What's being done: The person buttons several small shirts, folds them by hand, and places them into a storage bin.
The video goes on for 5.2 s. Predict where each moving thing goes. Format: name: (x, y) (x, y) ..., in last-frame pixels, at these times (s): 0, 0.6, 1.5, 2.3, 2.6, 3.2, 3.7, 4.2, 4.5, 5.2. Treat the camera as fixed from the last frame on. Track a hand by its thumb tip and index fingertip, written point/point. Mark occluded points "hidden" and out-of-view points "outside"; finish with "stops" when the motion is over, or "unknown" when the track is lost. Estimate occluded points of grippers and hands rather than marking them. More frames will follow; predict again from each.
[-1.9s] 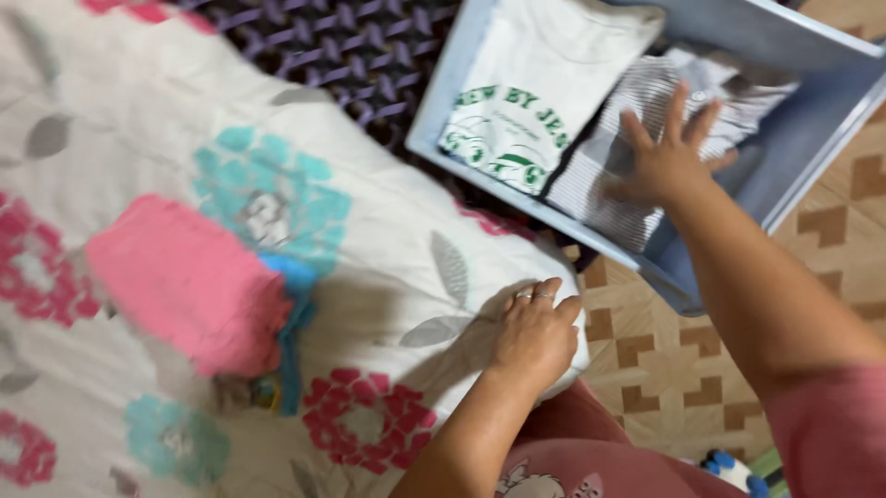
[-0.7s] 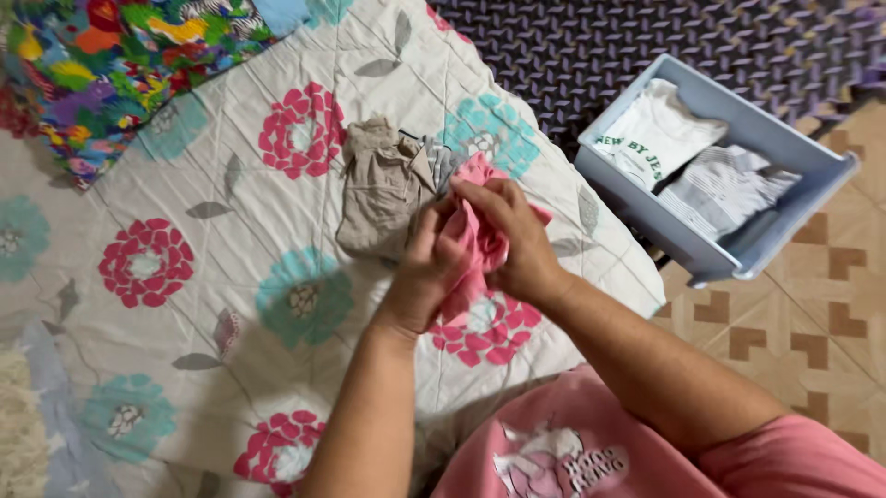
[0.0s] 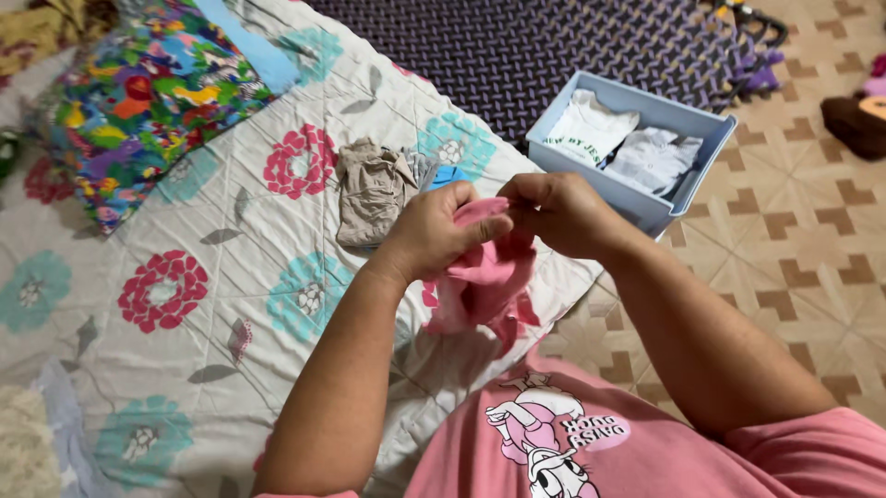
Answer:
pink button-up shirt: (485, 274) (575, 280) (548, 313) (496, 257) (501, 254) (503, 241) (502, 238) (507, 229) (506, 236) (509, 220)
left hand: (502, 218)/(467, 223) (409, 269)/(421, 241) (391, 326)/(393, 298) (463, 289)/(450, 275) (459, 308)/(445, 296) (478, 333)/(483, 330) (506, 304)/(509, 310) (506, 295)/(507, 301) (503, 266)/(503, 268) (487, 226)/(474, 230)
right hand: (506, 215)/(502, 213) (731, 196)/(737, 194) (682, 268)/(677, 256) (540, 265)/(549, 250) (547, 287)/(571, 276) (568, 296)/(575, 293) (497, 314)/(498, 301) (508, 301)/(507, 295) (541, 242)/(541, 240) (558, 194)/(556, 190)

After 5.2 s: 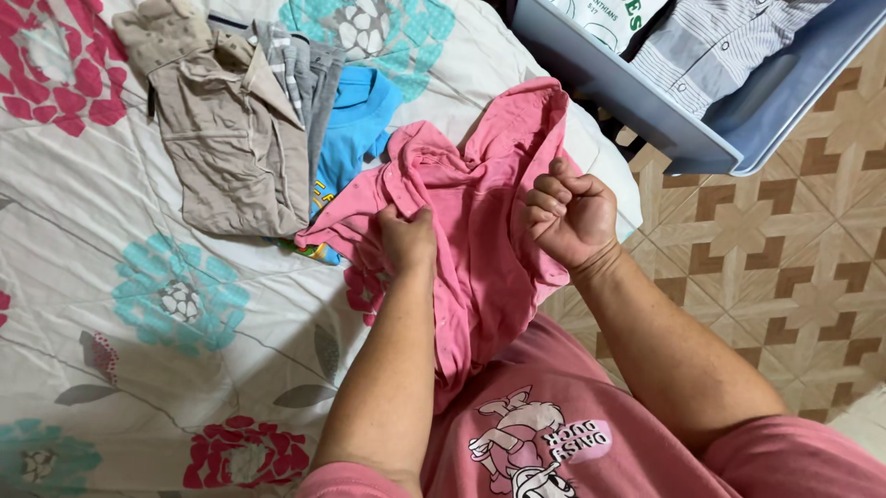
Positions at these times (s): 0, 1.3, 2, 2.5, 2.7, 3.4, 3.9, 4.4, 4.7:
pink button-up shirt: (468, 228) (490, 218) (478, 281) (481, 343) (489, 366) (487, 381) (494, 373) (486, 359) (483, 359)
left hand: (428, 206)/(404, 206) (484, 154)/(480, 148) (490, 257)/(488, 249) (496, 321)/(495, 311) (503, 333)/(502, 323) (505, 350)/(506, 344) (504, 346)/(489, 330) (488, 339)/(467, 324) (497, 352)/(470, 328)
right hand: (568, 178)/(566, 171) (560, 136)/(554, 123) (515, 256)/(519, 233) (525, 331)/(526, 295) (527, 350)/(529, 313) (519, 369)/(534, 348) (517, 389)/(539, 387) (507, 380)/(533, 366) (514, 378)/(540, 372)

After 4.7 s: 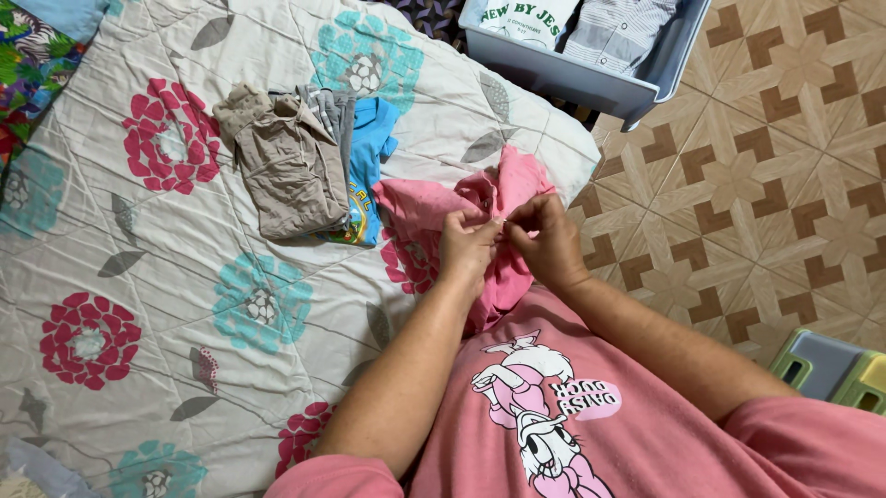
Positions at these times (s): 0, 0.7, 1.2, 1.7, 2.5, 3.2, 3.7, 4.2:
pink button-up shirt: (487, 221) (490, 225) (488, 219) (489, 191) (495, 154) (494, 150) (474, 139) (472, 144)
left hand: (498, 218)/(478, 212) (494, 231)/(480, 219) (490, 202)/(483, 191) (509, 133)/(500, 134) (484, 122)/(497, 101) (492, 144)/(489, 142) (511, 146)/(508, 145) (512, 159)/(510, 156)
right hand: (510, 224)/(526, 212) (513, 226)/(523, 216) (511, 200)/(505, 206) (508, 158)/(525, 133) (559, 120)/(555, 121) (557, 136)/(550, 130) (528, 151)/(530, 141) (522, 153)/(524, 140)

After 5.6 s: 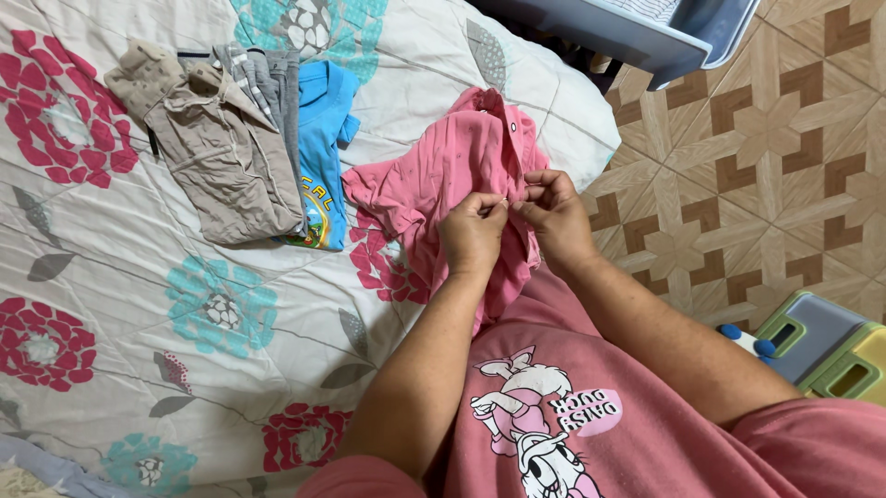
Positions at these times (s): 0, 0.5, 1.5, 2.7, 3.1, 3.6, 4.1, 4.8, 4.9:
pink button-up shirt: (454, 188) (453, 188) (447, 185) (463, 173) (462, 169) (462, 166) (457, 171) (454, 177) (453, 177)
left hand: (502, 200)/(499, 197) (506, 204)/(505, 197) (514, 199)/(514, 200) (479, 186)/(476, 180) (503, 189)/(505, 170) (503, 188)/(508, 175) (510, 199)/(506, 193) (514, 209)/(511, 204) (515, 209)/(513, 205)
right hand: (518, 203)/(526, 178) (519, 201)/(526, 177) (513, 205)/(529, 187) (558, 159)/(562, 155) (519, 183)/(533, 185) (538, 190)/(540, 193) (529, 202)/(539, 189) stops

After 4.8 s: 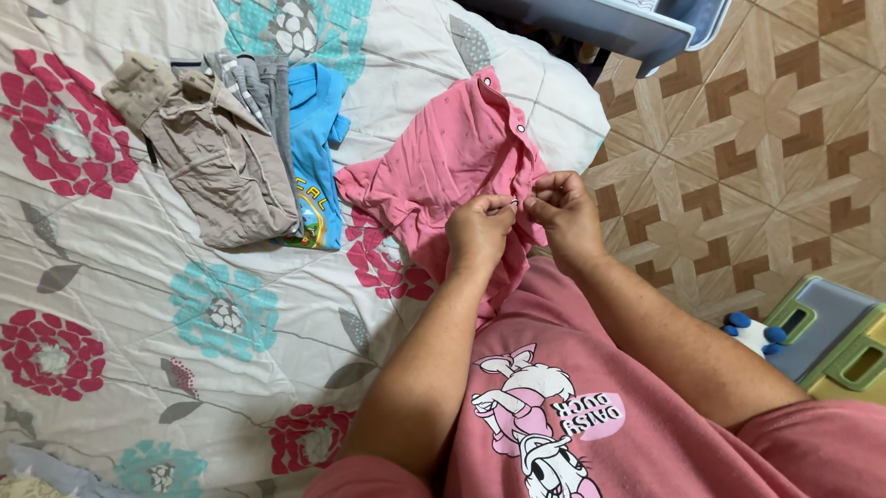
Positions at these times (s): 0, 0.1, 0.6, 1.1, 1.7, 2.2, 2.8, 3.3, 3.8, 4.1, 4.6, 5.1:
left hand: (512, 206)/(509, 201) (513, 205)/(511, 201) (512, 205)/(515, 200) (513, 201)/(516, 198) (506, 197)/(507, 198) (512, 194)/(509, 192) (493, 186)/(490, 182) (524, 202)/(514, 204) (521, 211)/(510, 193) (529, 220)/(519, 204) (510, 215)/(503, 208) (518, 218)/(511, 216)
right hand: (529, 200)/(540, 186) (528, 202)/(539, 186) (522, 208)/(531, 194) (520, 212)/(535, 200) (516, 209)/(540, 198) (531, 200)/(537, 198) (570, 159)/(568, 152) (543, 197)/(554, 199) (537, 202)/(538, 198) (535, 205)/(535, 198) (543, 209)/(540, 205) (535, 222)/(548, 202)

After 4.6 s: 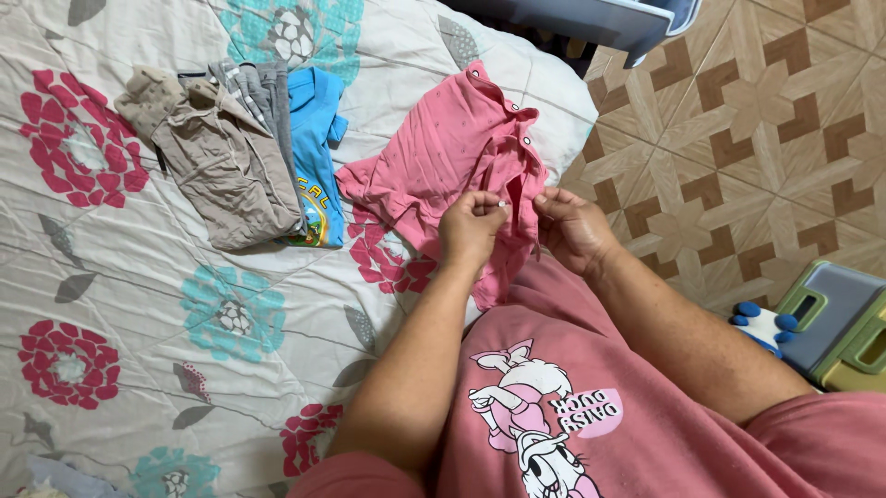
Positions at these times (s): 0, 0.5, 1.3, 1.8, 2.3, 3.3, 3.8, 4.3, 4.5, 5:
left hand: (508, 207)/(501, 200) (516, 209)/(510, 208) (523, 218)/(519, 216) (525, 220)/(520, 216) (521, 211)/(526, 216) (522, 203)/(517, 199) (523, 203)/(518, 203) (524, 193)/(514, 187) (528, 193)/(518, 184) (464, 146)/(471, 140)
right hand: (540, 198)/(536, 194) (533, 211)/(543, 191) (532, 213)/(545, 198) (543, 213)/(549, 201) (529, 220)/(544, 203) (535, 219)/(548, 209) (546, 211)/(562, 205) (537, 205)/(538, 208) (544, 201)/(542, 205) (551, 204)/(549, 182)

